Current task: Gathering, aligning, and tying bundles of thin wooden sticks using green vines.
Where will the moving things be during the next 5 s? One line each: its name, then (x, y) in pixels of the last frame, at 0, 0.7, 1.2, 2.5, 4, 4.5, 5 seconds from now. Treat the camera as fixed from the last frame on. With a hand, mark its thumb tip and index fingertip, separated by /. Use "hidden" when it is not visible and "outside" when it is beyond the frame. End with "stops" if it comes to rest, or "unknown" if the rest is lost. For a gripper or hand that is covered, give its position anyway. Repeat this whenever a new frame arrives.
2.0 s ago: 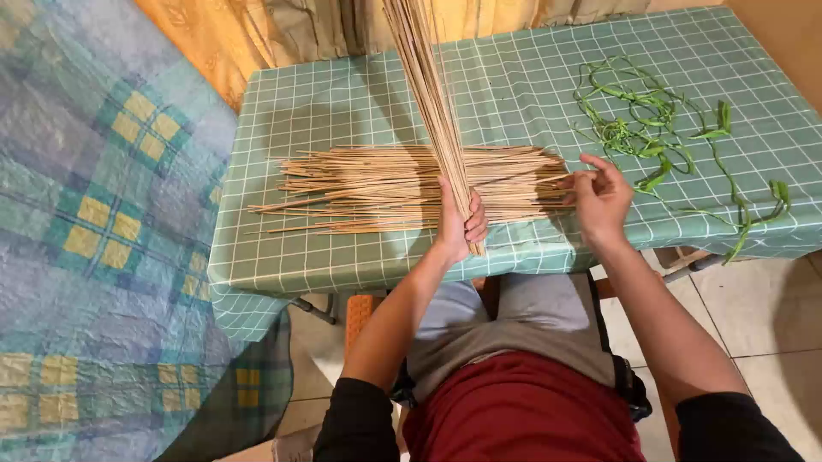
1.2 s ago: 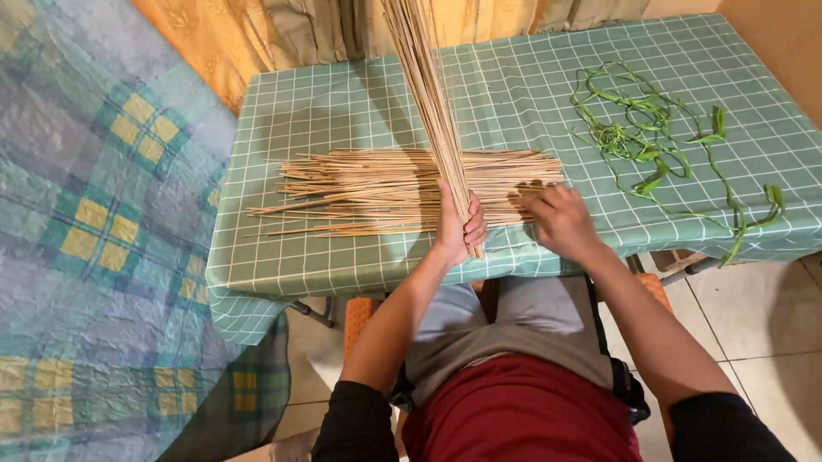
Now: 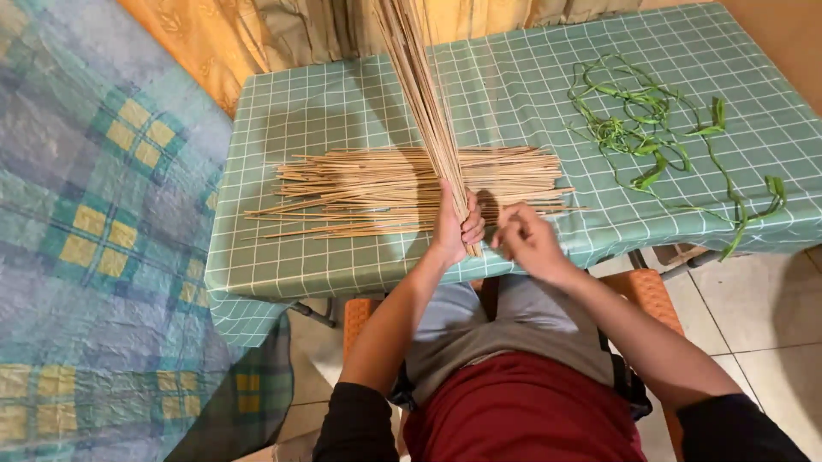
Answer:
bundle of thin wooden sticks: (433, 121) (443, 114) (443, 121) (444, 125) (440, 123) (450, 124) (459, 124)
thin wooden stick: (492, 128) (458, 120) hidden hidden hidden hidden hidden
thin wooden stick: hidden hidden hidden hidden (530, 128) (481, 166) (475, 181)
left hand: (438, 179)/(473, 207) (495, 194)/(474, 206) (490, 195)/(482, 217) (467, 190)/(474, 205) (472, 192)/(474, 211) (495, 195)/(482, 219) (486, 191)/(479, 210)
right hand: (510, 221)/(500, 221) (476, 248)/(480, 234) (477, 260)/(490, 249) (531, 214)/(525, 208) (558, 189)/(540, 183) (493, 225)/(484, 218) (484, 235)/(484, 227)

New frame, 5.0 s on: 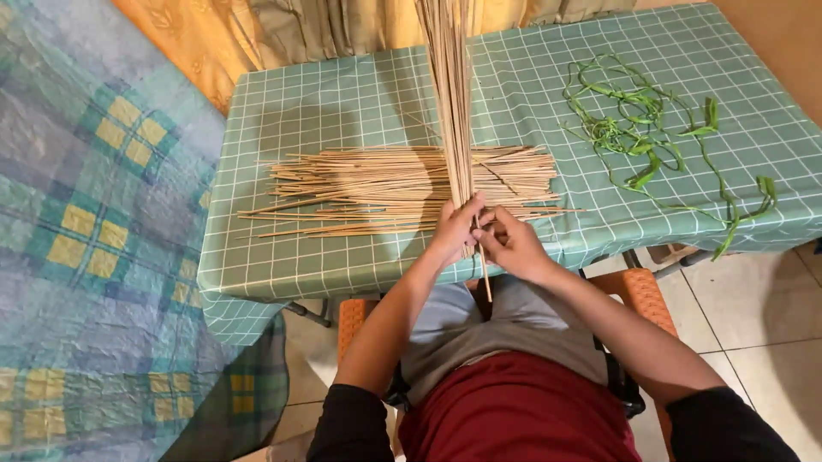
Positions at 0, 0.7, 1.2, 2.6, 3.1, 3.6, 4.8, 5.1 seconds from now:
bundle of thin wooden sticks: (455, 122) (432, 121) (441, 121) (438, 125) stops
thin wooden stick: (471, 180) (458, 172) (469, 134) hidden hidden hidden hidden hidden
left hand: (482, 190)/(475, 209) (474, 190)/(476, 206) (478, 194)/(477, 206) (479, 186)/(474, 211) (481, 198)/(473, 212) (477, 190)/(472, 212) (431, 182)/(472, 203) (432, 182)/(474, 204)
right hand: (480, 234)/(480, 226) (494, 301)/(496, 286) (467, 258)/(479, 254) (523, 208)/(511, 204) (474, 252)/(481, 237) (472, 270)/(483, 221) (518, 204)/(515, 205) (547, 207)/(538, 188)

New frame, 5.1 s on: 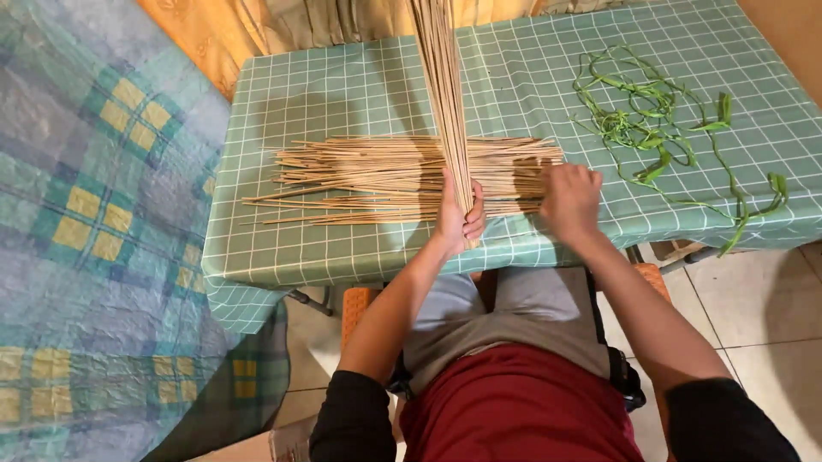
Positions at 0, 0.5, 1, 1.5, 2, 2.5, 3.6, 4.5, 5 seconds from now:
bundle of thin wooden sticks: (450, 118) (453, 115) (465, 115) (469, 119) (478, 118) (480, 119) (459, 122) (455, 117) (455, 124)
flat wooden stick: hidden hidden hidden hidden hidden hidden hidden (507, 141) (545, 131)
left hand: (440, 171)/(481, 194) (443, 172)/(484, 195) (494, 193)/(495, 192) (491, 203)/(489, 209) (499, 210)/(492, 204) (491, 202)/(495, 180) (446, 169)/(484, 201) stops
right hand: (555, 199)/(546, 180) (540, 172)/(543, 142) (485, 197)/(477, 192) (457, 144)/(516, 97) (465, 118)/(464, 114) (466, 118)/(464, 113) (540, 192)/(534, 185) (533, 188)/(527, 182) (546, 179)/(542, 176)

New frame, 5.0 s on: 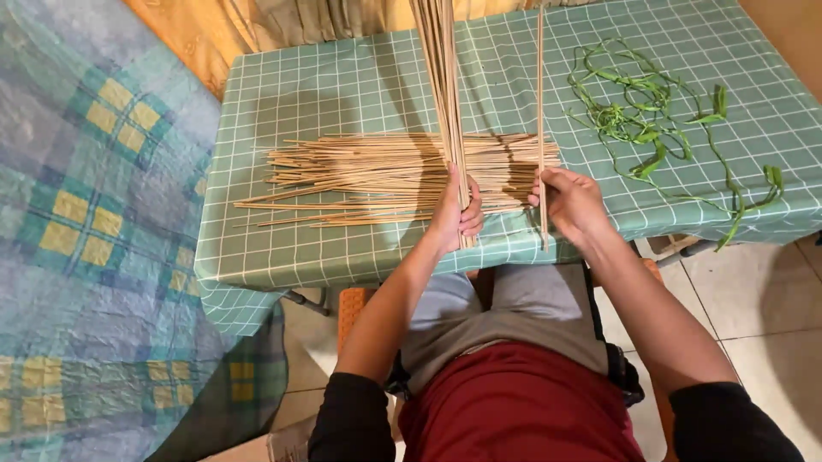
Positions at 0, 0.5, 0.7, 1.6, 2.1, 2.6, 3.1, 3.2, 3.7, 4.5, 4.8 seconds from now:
bundle of thin wooden sticks: (450, 119) (451, 123) (451, 124) (449, 119) (447, 113) (458, 111) (473, 112) (475, 115) (482, 114) (453, 114) (454, 109)
flat wooden stick: (541, 126) (554, 133) (542, 138) (509, 123) (497, 167) (451, 127) (451, 127) (451, 127) (451, 127) (480, 146) hidden
thin wooden stick: hidden hidden hidden hidden (525, 121) (485, 100) hidden hidden hidden hidden hidden
left hand: (447, 164)/(477, 193) (447, 164)/(477, 192) (449, 164)/(478, 193) (448, 164)/(478, 192) (448, 165)/(479, 193) (501, 204)/(489, 202) (498, 208)/(490, 198) (503, 207)/(494, 192) (494, 203)/(488, 186) (442, 162)/(481, 184) (450, 166)/(474, 165)
right hand: (542, 174)/(538, 172) (539, 178)/(541, 167) (535, 184)/(535, 164) (509, 179)/(519, 164) (527, 154)/(529, 133) (478, 150)/(471, 151) (461, 139)/(499, 103) (463, 128)/(499, 96) (469, 132)/(470, 109) (514, 165)/(521, 161) (518, 169)/(519, 163)

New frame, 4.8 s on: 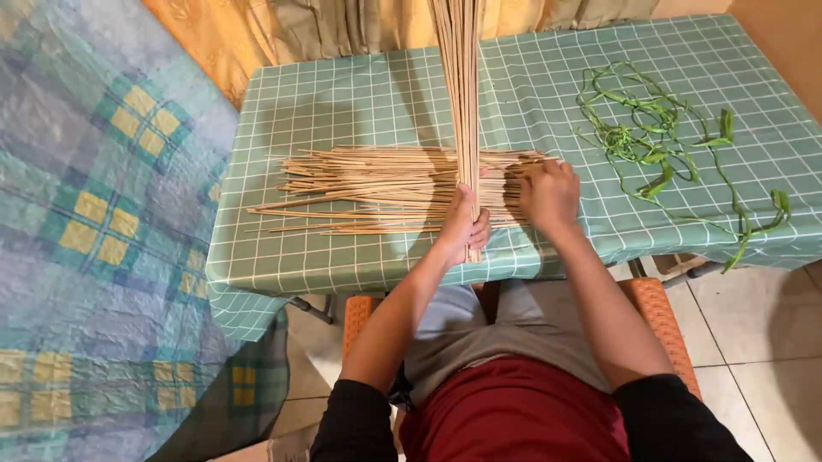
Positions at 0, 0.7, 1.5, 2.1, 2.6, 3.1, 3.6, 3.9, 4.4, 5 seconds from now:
bundle of thin wooden sticks: (465, 124) (465, 127) (430, 140) (455, 131) (458, 129) (456, 120) (466, 123) (458, 128) (461, 131) (458, 136)
thin wooden stick: hidden hidden hidden hidden hidden (545, 163) (474, 171) (468, 179) (467, 175) hidden
left hand: (460, 179)/(483, 179) (497, 192)/(481, 177) (469, 180)/(468, 193) (480, 187)/(482, 200) (438, 179)/(490, 201) (439, 181)/(490, 199) (496, 201)/(494, 210) (487, 190)/(483, 218) (480, 187)/(477, 214) (482, 186)/(478, 221)
right hand: (526, 184)/(527, 178) (480, 224)/(482, 216) (473, 274)/(489, 239) (468, 266)/(492, 235) (514, 200)/(513, 198) (570, 186)/(566, 181) (483, 224)/(486, 217) (475, 235)/(477, 226) (486, 295)/(497, 274) (473, 267)/(491, 255)

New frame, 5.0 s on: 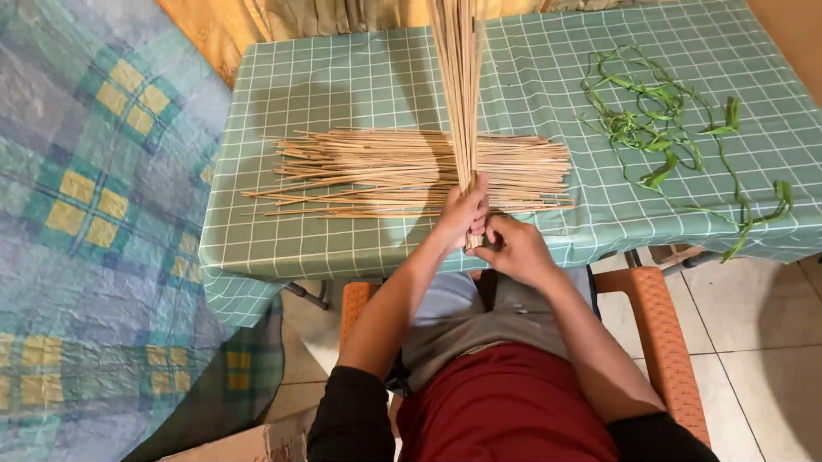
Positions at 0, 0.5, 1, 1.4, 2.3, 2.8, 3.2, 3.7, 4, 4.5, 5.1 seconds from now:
bundle of thin wooden sticks: (462, 119) (453, 115) (459, 112) (458, 107) (456, 100) (461, 102) (454, 110) (452, 114) (458, 115) (453, 116) (451, 111)
left hand: (486, 172)/(481, 209) (479, 171)/(481, 204) (445, 166)/(486, 186) (445, 164)/(485, 187) (447, 165)/(486, 189) (491, 187)/(487, 200) (489, 179)/(487, 207) (485, 170)/(478, 210) (487, 175)/(479, 210) (482, 169)/(478, 206) (482, 169)/(477, 200)
right hand: (474, 255)/(493, 243) (480, 248)/(495, 238) (533, 174)/(532, 157) (539, 172)/(539, 169) (530, 195)/(530, 193) (478, 224)/(479, 220) (488, 233)/(507, 193) (469, 255)/(487, 200) (465, 254)/(488, 202) (467, 252)/(487, 201) (485, 220)/(481, 196)

